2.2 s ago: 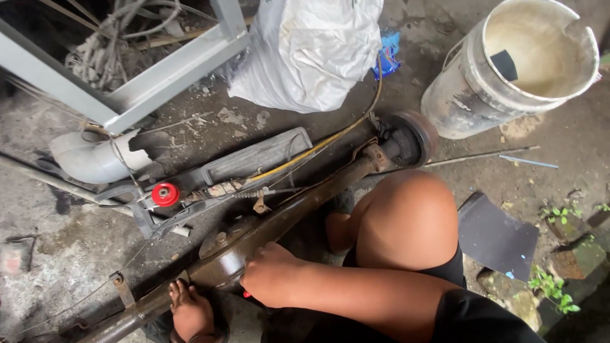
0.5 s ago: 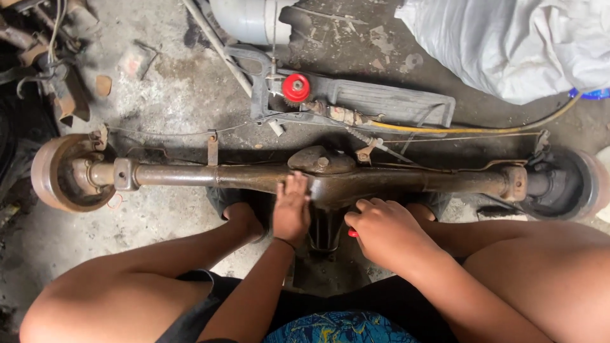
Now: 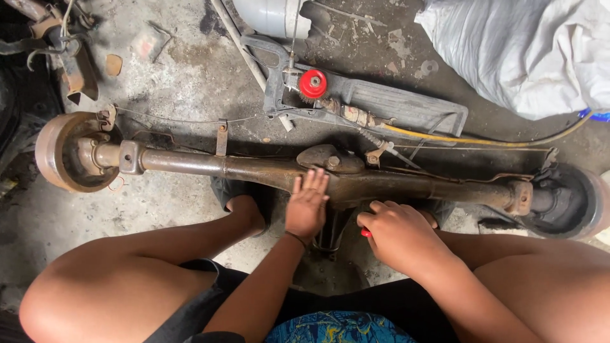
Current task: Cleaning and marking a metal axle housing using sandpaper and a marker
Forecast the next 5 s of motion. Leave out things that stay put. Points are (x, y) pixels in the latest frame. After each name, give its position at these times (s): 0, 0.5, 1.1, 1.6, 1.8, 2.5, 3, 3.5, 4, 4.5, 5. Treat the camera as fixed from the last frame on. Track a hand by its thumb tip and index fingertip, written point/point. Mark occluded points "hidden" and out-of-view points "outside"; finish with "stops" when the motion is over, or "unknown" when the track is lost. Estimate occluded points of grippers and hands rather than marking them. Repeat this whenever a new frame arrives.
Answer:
small piece of sandpaper: (318, 172) (324, 170) (298, 169) (278, 168) (271, 168) hidden hidden (275, 168) (262, 165) (255, 167) (270, 167)
small red-handled brush: (365, 232) (364, 234) (365, 233) (362, 216) (359, 218) (361, 227) (359, 225) (366, 225) (363, 194) (360, 191) (357, 191)
left hand: (326, 195)/(327, 175) (329, 196)/(333, 176) (301, 194)/(316, 190) (323, 197)/(329, 176) (275, 183)/(271, 165) (303, 188)/(309, 170) (306, 189)/(307, 170) (274, 190)/(273, 162) (267, 176)/(261, 162) (260, 178)/(253, 164) (275, 182)/(269, 163)
right hand: (375, 235)/(366, 224) (373, 235)/(368, 230) (374, 235)/(371, 233) (364, 216)/(362, 214) (363, 218)/(361, 218) (369, 230)/(360, 226) (370, 222)/(362, 224) (381, 223)/(371, 224) (362, 202)/(356, 198) (358, 198)/(358, 194) (357, 198)/(355, 192)

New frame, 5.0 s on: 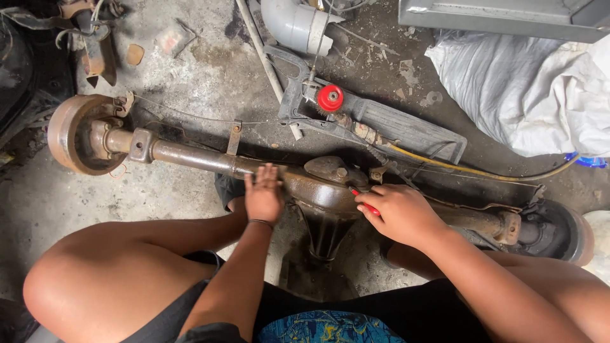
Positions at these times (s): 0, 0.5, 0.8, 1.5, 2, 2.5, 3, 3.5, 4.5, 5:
small piece of sandpaper: (276, 171) (291, 175) (325, 191) (291, 184) (274, 179) (299, 189) (301, 189) (311, 193) (278, 183) (270, 178)
small red-handled brush: (363, 201) (365, 204) (366, 207) (361, 229) (364, 235) (371, 236) (374, 235) (373, 244) stops
left hand: (279, 186)/(275, 167) (292, 191)/(298, 172) (325, 205)/(328, 187) (293, 201)/(294, 180) (277, 197)/(274, 175) (304, 201)/(307, 188) (284, 214)/(307, 191) (298, 215)/(318, 196) (280, 208)/(280, 179) (268, 206)/(268, 176)
right hand: (363, 208)/(361, 203) (364, 211)/(363, 207) (364, 214)/(364, 210) (359, 237)/(356, 229) (363, 244)/(359, 234) (370, 244)/(364, 234) (372, 245)/(367, 234) (370, 250)/(366, 241) (366, 253)/(365, 247) (367, 252)/(365, 248)

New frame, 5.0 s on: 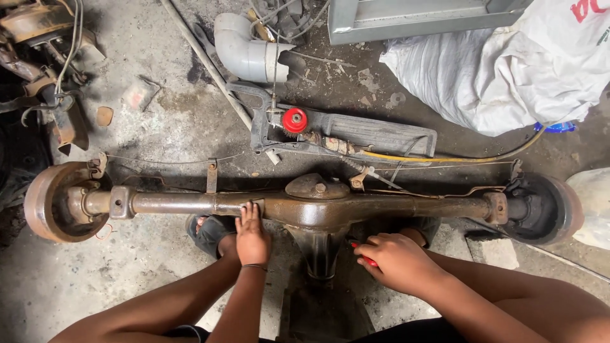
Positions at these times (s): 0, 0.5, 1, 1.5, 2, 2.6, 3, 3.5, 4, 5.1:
small piece of sandpaper: (255, 206) (258, 207) (259, 209) (257, 208) (262, 206) (257, 205) (313, 207) (290, 205) (232, 222) (226, 192)
small red-handled brush: (363, 253) (365, 255) (366, 255) (363, 253) (364, 252) (365, 252) (363, 251) (359, 242) (334, 218) (286, 195)
left hand: (259, 234)/(254, 205) (262, 233)/(257, 205) (262, 234)/(260, 206) (255, 236)/(254, 205) (262, 231)/(267, 202) (254, 228)/(257, 201) (300, 231)/(317, 208) (295, 223)/(295, 202) (236, 232)/(242, 217) (225, 200)/(226, 188)
right hand: (360, 261)/(358, 256) (362, 262)/(361, 257) (362, 262)/(362, 257) (362, 262)/(358, 255) (362, 262)/(359, 254) (364, 260)/(361, 254) (361, 259)/(358, 252) (360, 251)/(358, 244) (338, 229)/(332, 219) (284, 195)/(285, 196)

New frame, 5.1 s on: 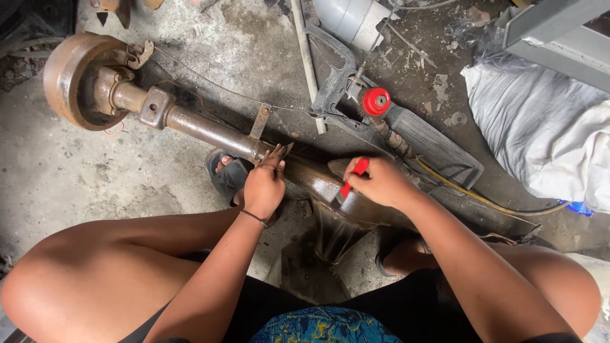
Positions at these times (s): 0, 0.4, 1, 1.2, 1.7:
small red-handled brush: (351, 181) (341, 174) (340, 172) (333, 164) (331, 158)
right hand: (350, 181)/(348, 182) (339, 176)/(337, 172) (341, 170)/(335, 169) (335, 168)/(328, 162) (333, 159)/(326, 157)

